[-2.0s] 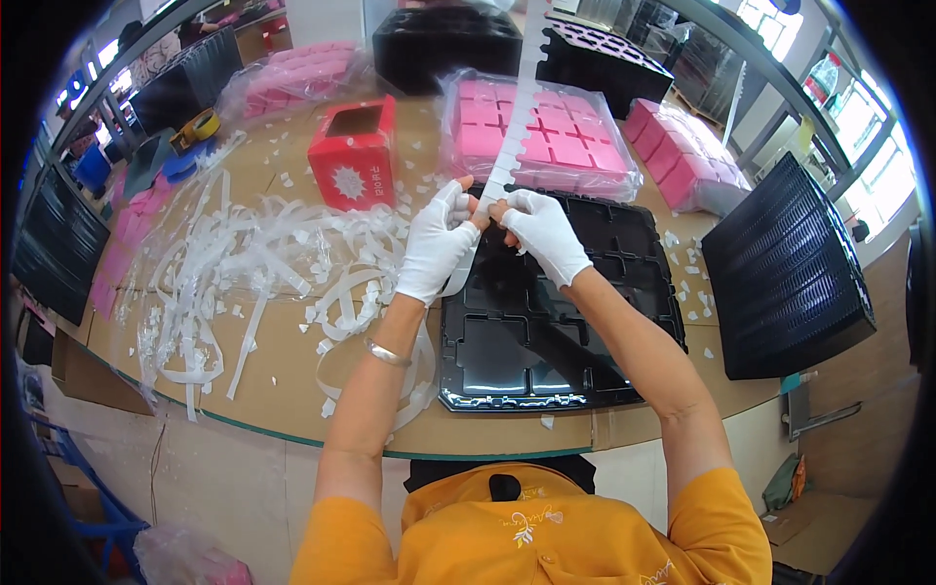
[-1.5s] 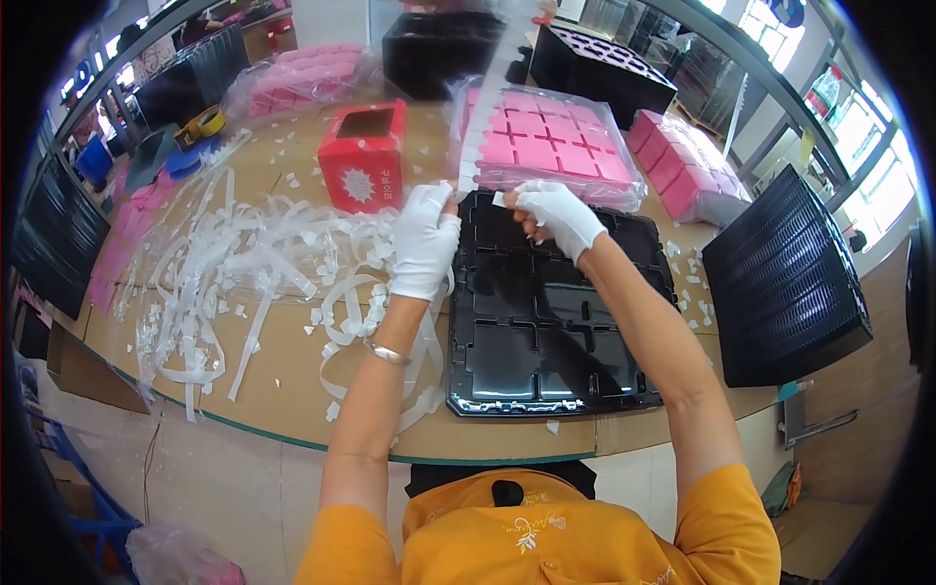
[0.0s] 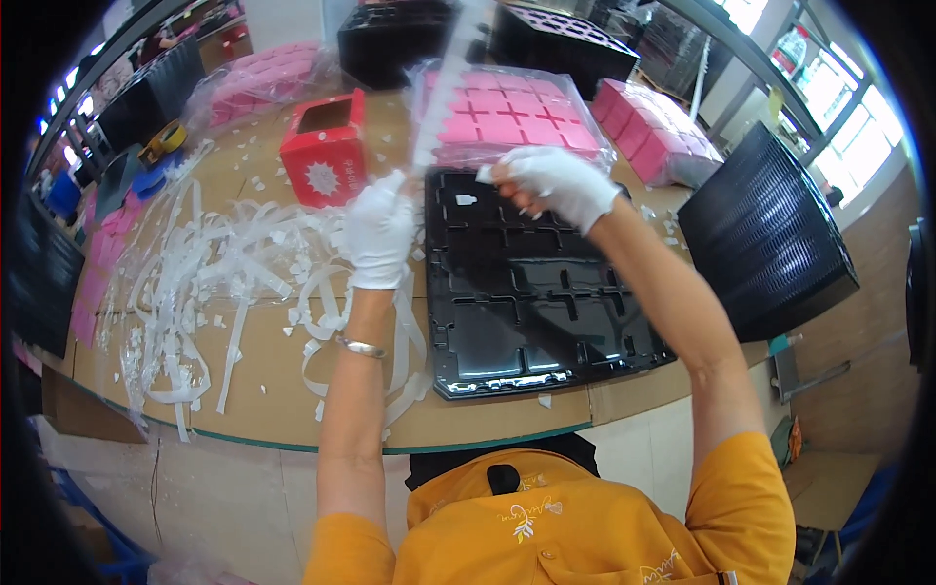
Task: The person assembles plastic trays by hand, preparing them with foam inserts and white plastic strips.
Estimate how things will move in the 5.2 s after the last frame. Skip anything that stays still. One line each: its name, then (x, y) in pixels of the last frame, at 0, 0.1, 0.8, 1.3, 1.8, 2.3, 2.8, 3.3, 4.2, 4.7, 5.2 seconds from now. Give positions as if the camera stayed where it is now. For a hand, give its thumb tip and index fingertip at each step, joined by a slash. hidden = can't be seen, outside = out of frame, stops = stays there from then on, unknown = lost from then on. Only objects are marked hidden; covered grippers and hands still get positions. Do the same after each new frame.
long white strip of adhesive tabs: (443, 97) (433, 94) (448, 98) (467, 107) (443, 107) (431, 123) (462, 105) (448, 96) (462, 153) stops
small white adhesive tab: (486, 173) (565, 158) (610, 210) stops
small white adhesive tab: hidden hidden hidden hidden (461, 215) (476, 342) (484, 340) (484, 340) (484, 340) hidden hidden
small white adhesive tab: hidden hidden hidden hidden hidden hidden hidden (489, 188) (637, 327) stops
left hand: (409, 184)/(406, 171) (406, 180)/(406, 168) (409, 177)/(414, 178) (436, 182)/(442, 183) (419, 193)/(420, 184) (416, 178)/(424, 172) (441, 181)/(448, 194) (418, 180)/(407, 164) (367, 194)/(370, 176) (468, 349)/(475, 336) (460, 332)/(455, 330)
right hand: (500, 169)/(507, 180) (567, 157)/(573, 167) (592, 195)/(600, 189) (456, 162)/(460, 178) (477, 222)/(484, 232) (488, 318)/(511, 312) (456, 154)/(460, 168) (510, 186)/(508, 199) (647, 323)/(661, 323) (656, 228)/(661, 245) (664, 226)/(664, 238)

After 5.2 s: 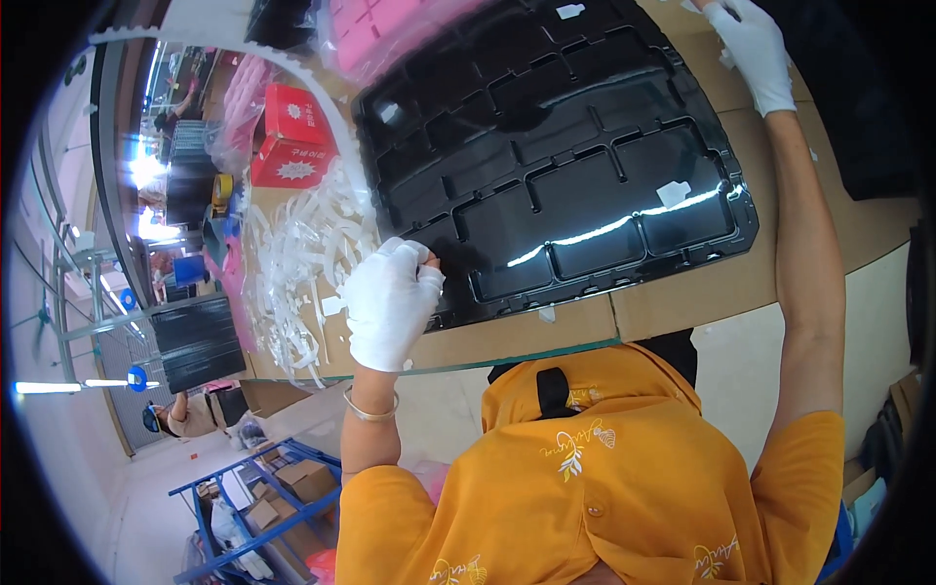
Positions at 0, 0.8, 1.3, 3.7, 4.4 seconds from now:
left hand: (426, 262)/(421, 260) (425, 271)/(422, 270) (427, 275)/(427, 249) (253, 127)/(260, 118) (568, 11)/(564, 11)
right hand: outside/(708, 13) outside/(730, 5) outside/(718, 4) (734, 1)/(739, 17) outside/(728, 7)

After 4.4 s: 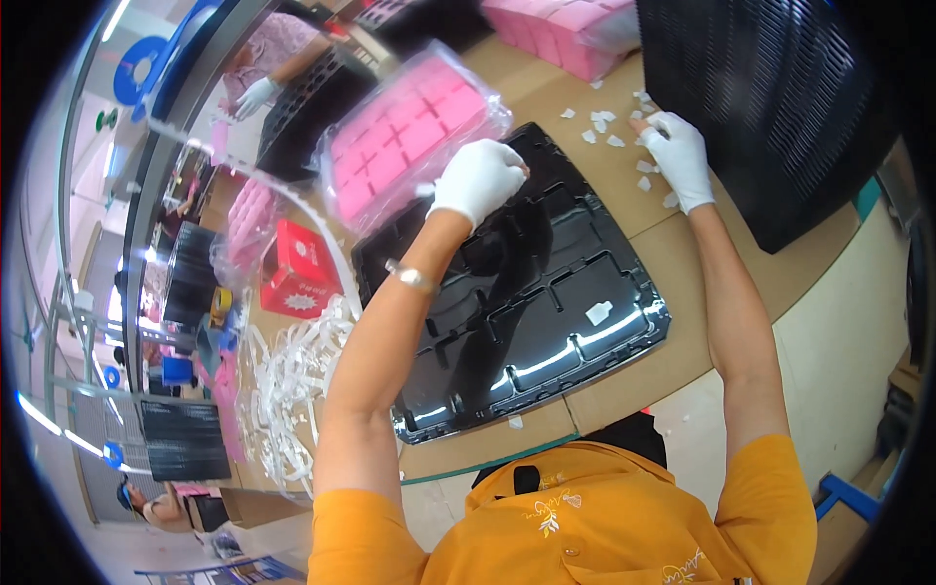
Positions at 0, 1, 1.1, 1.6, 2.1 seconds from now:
left hand: (515, 173)/(514, 170) (496, 169)/(489, 176) (486, 168)/(485, 176) (505, 177)/(511, 172) (516, 160)/(508, 162)

